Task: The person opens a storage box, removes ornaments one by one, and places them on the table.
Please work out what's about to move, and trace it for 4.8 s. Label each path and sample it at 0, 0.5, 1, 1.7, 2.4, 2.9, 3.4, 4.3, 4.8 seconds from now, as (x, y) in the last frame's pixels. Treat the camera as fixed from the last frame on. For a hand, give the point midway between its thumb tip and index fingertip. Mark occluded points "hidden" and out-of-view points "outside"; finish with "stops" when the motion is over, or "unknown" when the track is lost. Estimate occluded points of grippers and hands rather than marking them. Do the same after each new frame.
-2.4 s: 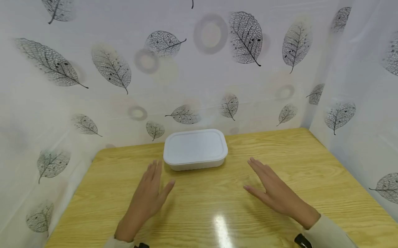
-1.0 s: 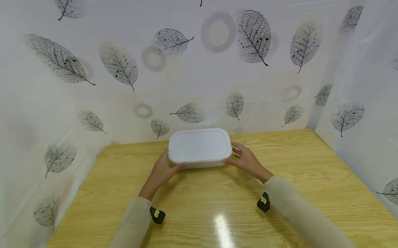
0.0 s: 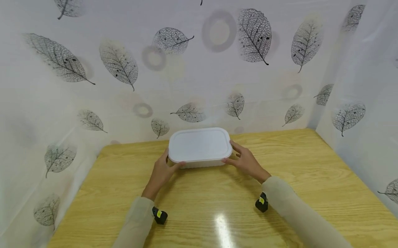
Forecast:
white plastic box lid: (200, 145) (199, 143) (199, 146) (202, 164) (204, 182) (206, 192) stops
right hand: (226, 150) (226, 149) (228, 153) (235, 171) (242, 191) (244, 202) (240, 202) stops

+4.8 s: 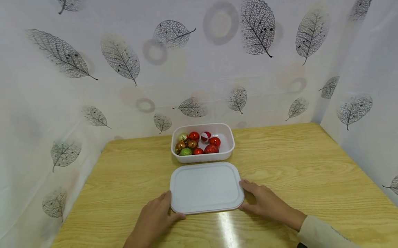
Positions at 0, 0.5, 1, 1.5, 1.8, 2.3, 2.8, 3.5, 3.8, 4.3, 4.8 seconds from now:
small shiny red ornament: (215, 142) (215, 142) (215, 142) (215, 142) (215, 142) (215, 142) (212, 142) (212, 141) (212, 140) (215, 138) (219, 133)
left hand: (177, 204) (177, 198) (171, 167) (171, 155) (173, 153) stops
right hand: (240, 195) (240, 187) (231, 162) (220, 146) (216, 142) (215, 140) (214, 141) (212, 141) (212, 141) (214, 139) (218, 132)

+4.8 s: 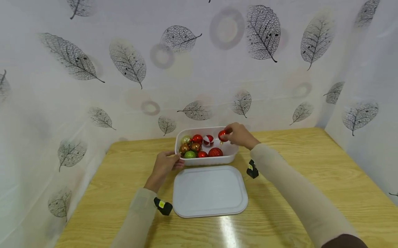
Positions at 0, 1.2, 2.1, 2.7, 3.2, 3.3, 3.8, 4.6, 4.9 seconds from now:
small shiny red ornament: (223, 136) (249, 139) (250, 146) stops
right hand: (222, 135) (248, 137) (250, 144) (251, 139) (244, 132) (242, 131) (230, 135) (217, 146) (214, 150)

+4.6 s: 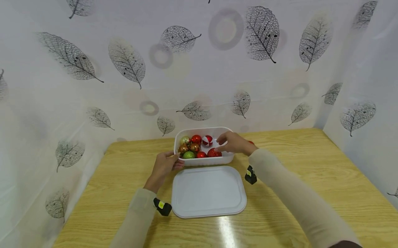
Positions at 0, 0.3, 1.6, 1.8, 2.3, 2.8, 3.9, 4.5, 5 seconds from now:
large textured red ornament: (215, 153) (214, 153) (216, 149) (218, 148) (225, 141) (238, 136) (263, 144) stops
right hand: (216, 146) (214, 150) (215, 150) (216, 146) (224, 139) (237, 135) (263, 141) stops

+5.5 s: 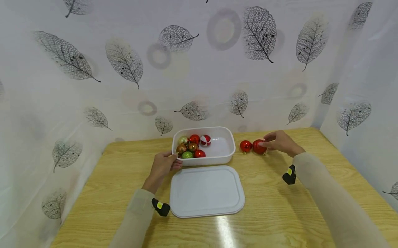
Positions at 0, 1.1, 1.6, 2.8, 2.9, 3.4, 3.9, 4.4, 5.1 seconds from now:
red and white striped ornament: (205, 141) (205, 141) (205, 141) (205, 141) (205, 141) (205, 141) (206, 140) (208, 136) (217, 130)
right hand: (263, 141) (233, 131) (216, 138) (208, 142) (206, 142) (204, 142) (205, 141) (207, 137) (216, 132)

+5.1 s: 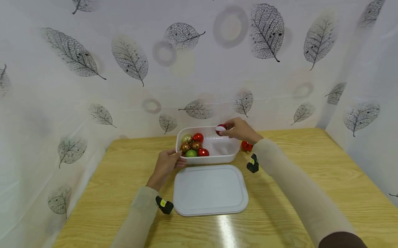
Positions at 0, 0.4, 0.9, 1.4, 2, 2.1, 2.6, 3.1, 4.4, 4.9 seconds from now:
red and white striped ornament: (221, 130) (231, 126) (250, 125) (266, 129) (277, 138) (278, 140) (280, 147) stops
right hand: (220, 131) (231, 127) (249, 126) (266, 129) (278, 137) (279, 139) (281, 147) (280, 148) (282, 135) (258, 126)

